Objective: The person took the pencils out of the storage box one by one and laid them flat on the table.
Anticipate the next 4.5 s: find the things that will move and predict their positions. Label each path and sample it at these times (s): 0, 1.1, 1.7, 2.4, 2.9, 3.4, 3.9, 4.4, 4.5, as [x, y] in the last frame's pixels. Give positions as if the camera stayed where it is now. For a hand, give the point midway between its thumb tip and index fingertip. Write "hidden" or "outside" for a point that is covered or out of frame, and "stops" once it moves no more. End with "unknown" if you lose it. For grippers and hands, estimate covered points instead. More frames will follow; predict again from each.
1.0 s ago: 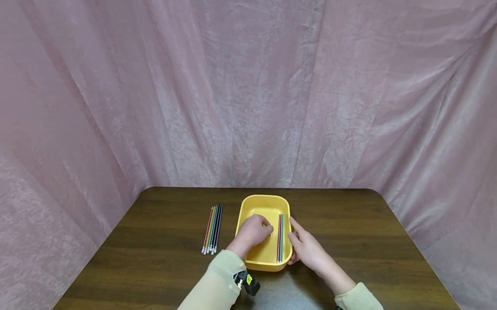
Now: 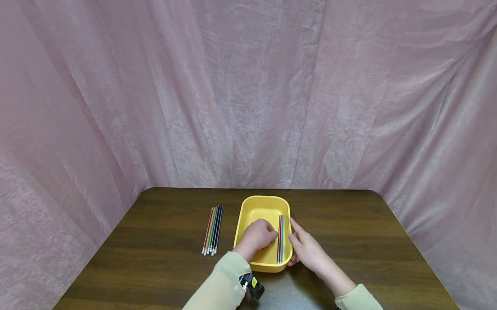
teal pencil: [282, 239] [283, 239] [284, 237] [284, 236] [281, 237] [281, 237] [278, 234] [275, 229] hidden

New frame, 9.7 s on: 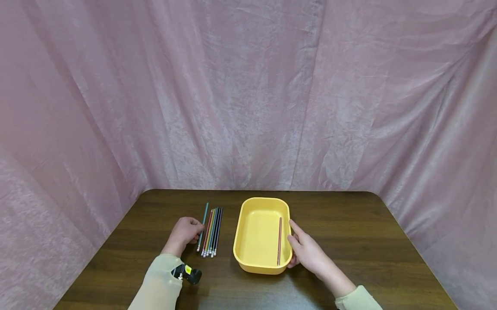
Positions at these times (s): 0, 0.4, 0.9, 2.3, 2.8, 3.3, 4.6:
left hand: [201, 228] [201, 229] [202, 229] [201, 228] [209, 218] [219, 212] unknown

